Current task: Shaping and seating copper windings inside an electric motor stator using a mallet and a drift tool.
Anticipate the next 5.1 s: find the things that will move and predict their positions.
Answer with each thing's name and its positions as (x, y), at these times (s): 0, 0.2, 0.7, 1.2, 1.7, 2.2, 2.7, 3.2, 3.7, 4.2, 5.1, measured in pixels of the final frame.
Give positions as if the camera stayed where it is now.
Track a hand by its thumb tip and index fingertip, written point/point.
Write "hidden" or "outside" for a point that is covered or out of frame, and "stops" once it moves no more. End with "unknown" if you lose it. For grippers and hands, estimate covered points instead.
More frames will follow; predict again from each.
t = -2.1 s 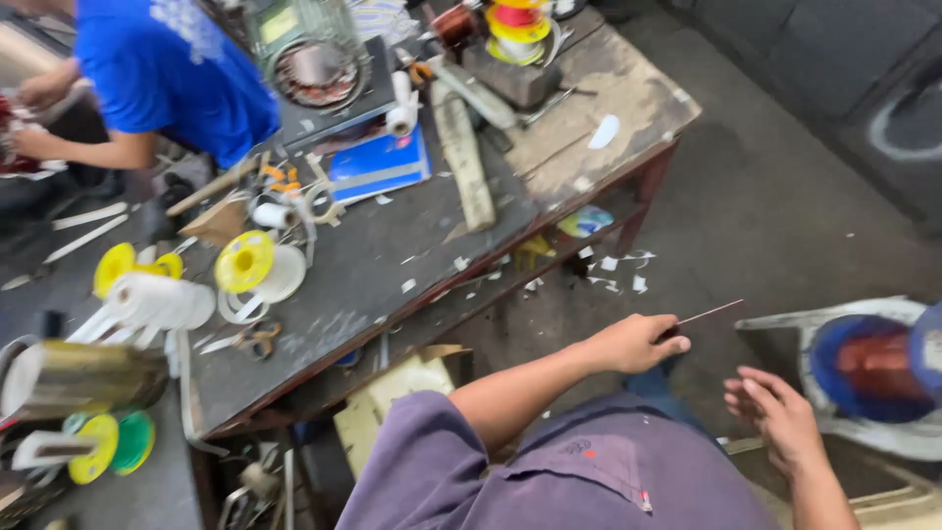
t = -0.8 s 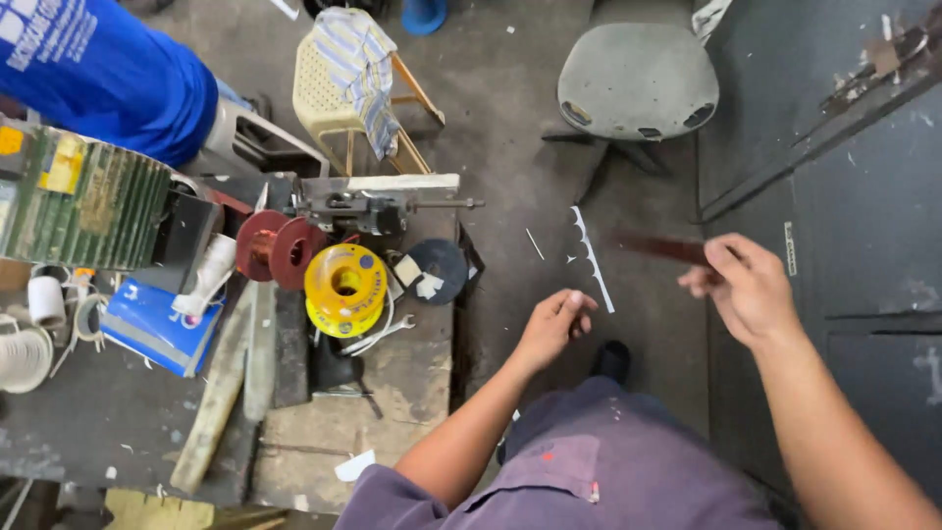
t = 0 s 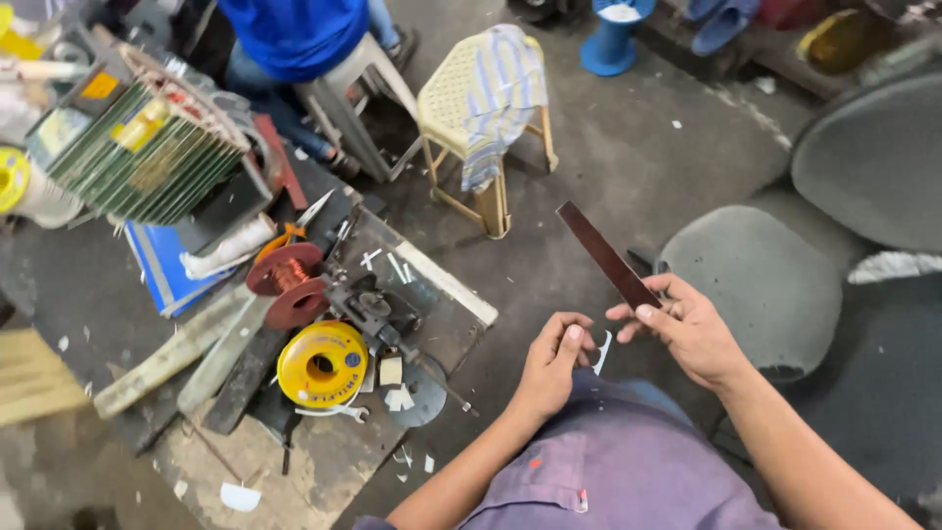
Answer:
flat dark brown strip (drift tool): (606, 258) (559, 248) (490, 151) (358, 147) (312, 197) (337, 228) (338, 187) (223, 117) (233, 131) (289, 156) (330, 122)
left hand: (573, 326)/(589, 325) (528, 288)/(531, 281) (491, 161)/(498, 169) (368, 148)/(379, 162) (329, 190)/(332, 200) (334, 217)/(338, 222) (337, 178)/(344, 183) (218, 87)/(216, 119) (225, 107)/(223, 122) (296, 137)/(298, 149) (344, 108)/(347, 125)
right hand: (640, 312)/(637, 288) (597, 255)/(586, 250) (492, 130)/(498, 139) (377, 90)/(365, 98) (272, 98)/(268, 103) (272, 127)/(268, 128) (303, 99)/(293, 101) (296, 87)/(289, 92) (302, 95)/(296, 101) (273, 85)/(265, 88) (150, 112)/(128, 110)

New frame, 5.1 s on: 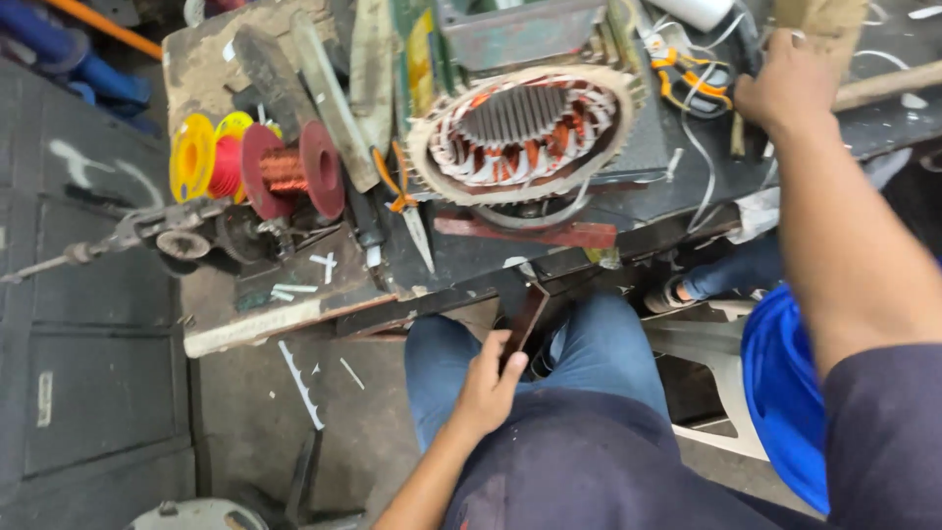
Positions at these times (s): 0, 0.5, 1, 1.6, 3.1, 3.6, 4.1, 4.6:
flat dark brown strip (drift tool): (525, 319) (509, 322) (557, 337) (555, 379) (542, 320) (540, 303) (375, 165) (370, 157)
mallet with cream head and black handle: (749, 41) (746, 164) (743, 324) (556, 367) (610, 385) (619, 290) (587, 159) (549, 165)
green motor stator with copper windings: (523, 103) (523, 103) (523, 103) (523, 103) (523, 103) (523, 103) (535, 114) (554, 99)
left hand: (518, 353)/(515, 339) (506, 348)/(505, 337) (538, 368)/(552, 371) (573, 417)/(555, 420) (570, 386)/(544, 361) (551, 356)/(525, 338) (461, 197)/(409, 189) (465, 198)/(409, 182)

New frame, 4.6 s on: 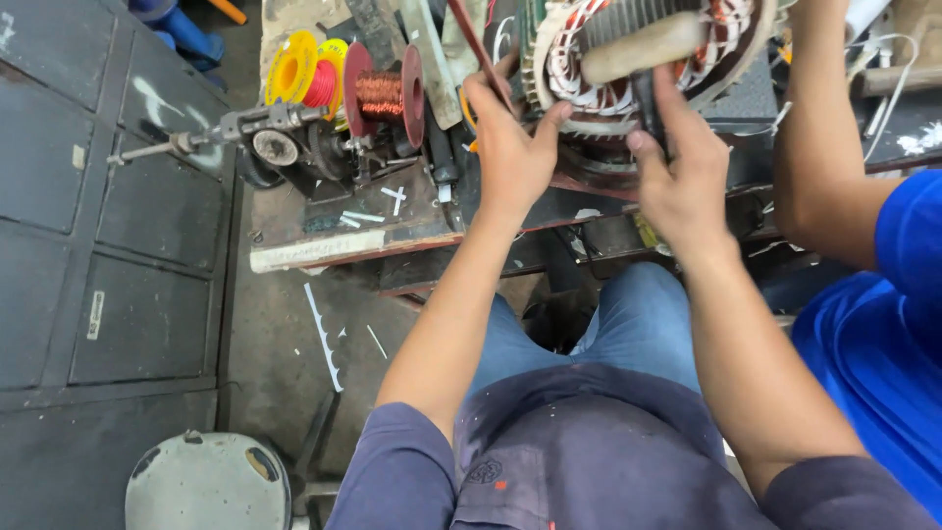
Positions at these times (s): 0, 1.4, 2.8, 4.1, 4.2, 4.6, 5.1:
flat dark brown strip (drift tool): (480, 52) (500, 86) (504, 80) (511, 71) (510, 68) (506, 74) (517, 96)
mallet with cream head and black handle: (646, 91) (669, 81) (688, 71) (618, 156) (638, 148) (659, 152) (667, 104)
green motor stator with copper windings: (648, 44) (639, 76) (650, 71) (661, 70) (654, 62) (653, 70) (637, 96)
left hand: (564, 106)/(512, 83) (577, 116)/(515, 83) (588, 121)/(520, 84) (588, 122)/(528, 78) (588, 122)/(526, 80) (585, 126)/(528, 84) (585, 127)/(526, 109)
right hand: (642, 130)/(675, 72) (694, 132)/(679, 67) (737, 109)/(688, 79) (654, 121)/(669, 95) (664, 128)/(676, 97) (659, 136)/(679, 95) (726, 126)/(697, 121)

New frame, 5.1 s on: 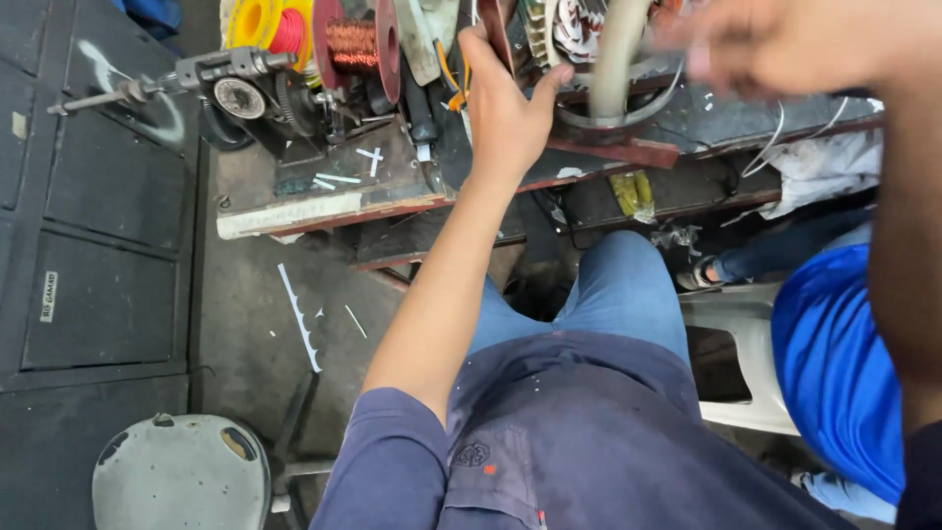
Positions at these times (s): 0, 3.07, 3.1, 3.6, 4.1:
flat dark brown strip (drift tool): (495, 29) outside outside (537, 99) (572, 228)
mallet with cream head and black handle: (648, 44) outside outside (813, 97) (638, 291)
green motor stator with copper windings: (618, 29) (626, 0) (630, 2) outside outside
left hand: (565, 65)/(504, 44) (547, 6)/outside (545, 5)/outside (525, 144)/(524, 152) (624, 261)/(593, 255)

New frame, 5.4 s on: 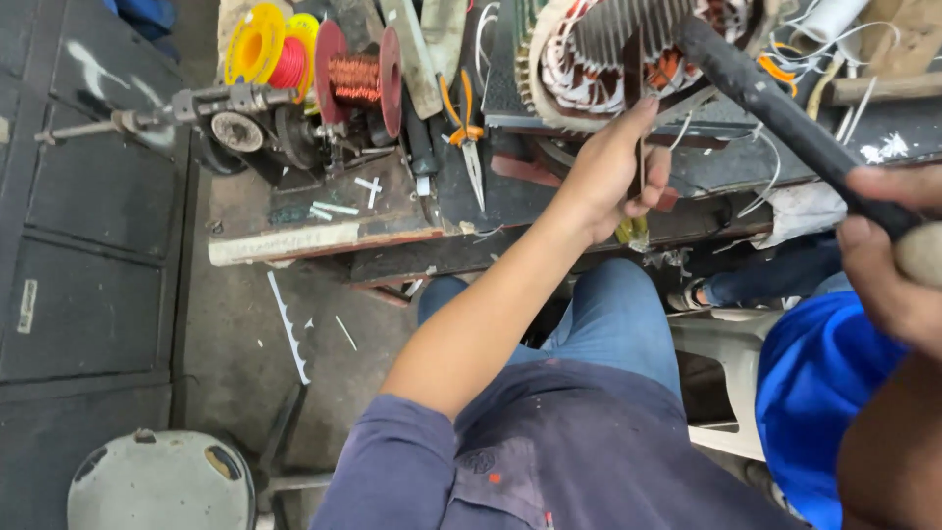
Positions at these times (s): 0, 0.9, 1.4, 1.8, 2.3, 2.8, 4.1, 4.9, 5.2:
flat dark brown strip (drift tool): (634, 110) (629, 78) (630, 74) (630, 70) (622, 89) (617, 46) (629, 56) (634, 63) (634, 53)
mallet with cream head and black handle: (824, 152) (768, 97) (752, 96) (730, 106) (698, 110) (719, 95) (756, 92) (720, 102) (726, 102)
left hand: (653, 102)/(658, 97) (643, 87)/(671, 103) (641, 94)/(671, 106) (641, 94)/(672, 101) (661, 145)/(603, 88) (627, 133)/(617, 58) (652, 157)/(630, 88) (649, 179)/(636, 97) (647, 173)/(632, 90)
right hand: (863, 219)/(865, 169) (784, 122)/(791, 96) (776, 124)/(780, 97) (744, 136)/(752, 114) (707, 144)/(718, 136) (724, 124)/(733, 111) (759, 123)/(769, 110) (740, 150)/(750, 129) (745, 152)/(752, 132)

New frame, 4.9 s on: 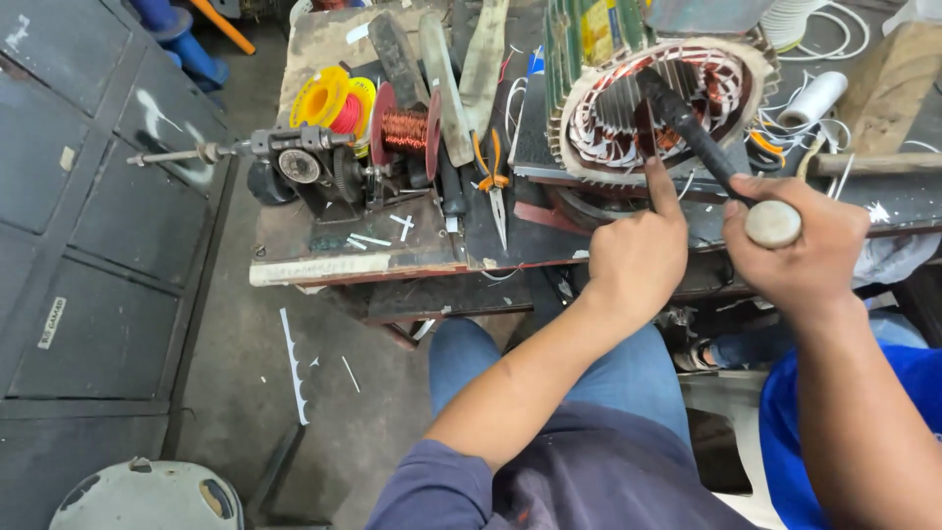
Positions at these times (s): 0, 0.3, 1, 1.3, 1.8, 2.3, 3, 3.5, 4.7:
flat dark brown strip (drift tool): (646, 132) (646, 124) (636, 122) (632, 109) (639, 100) (628, 128) (626, 124) (620, 100) (659, 133)
mallet with cream head and black handle: (718, 165) (723, 165) (708, 156) (712, 142) (719, 126) (732, 157) (708, 166) (708, 144) (733, 175)
left hand: (658, 228)/(647, 159) (657, 222)/(645, 153) (653, 217)/(639, 149) (659, 180)/(637, 122) (656, 181)/(641, 115) (648, 216)/(635, 149) (645, 206)/(631, 141) (638, 172)/(621, 107) (677, 218)/(660, 156)
right hand: (737, 204)/(743, 187) (740, 205)/(746, 190) (726, 194)/(727, 180) (718, 177)/(724, 158) (726, 158)/(731, 142) (742, 182)/(757, 180) (721, 192)/(724, 177) (710, 175)/(720, 167) (747, 214)/(760, 206)

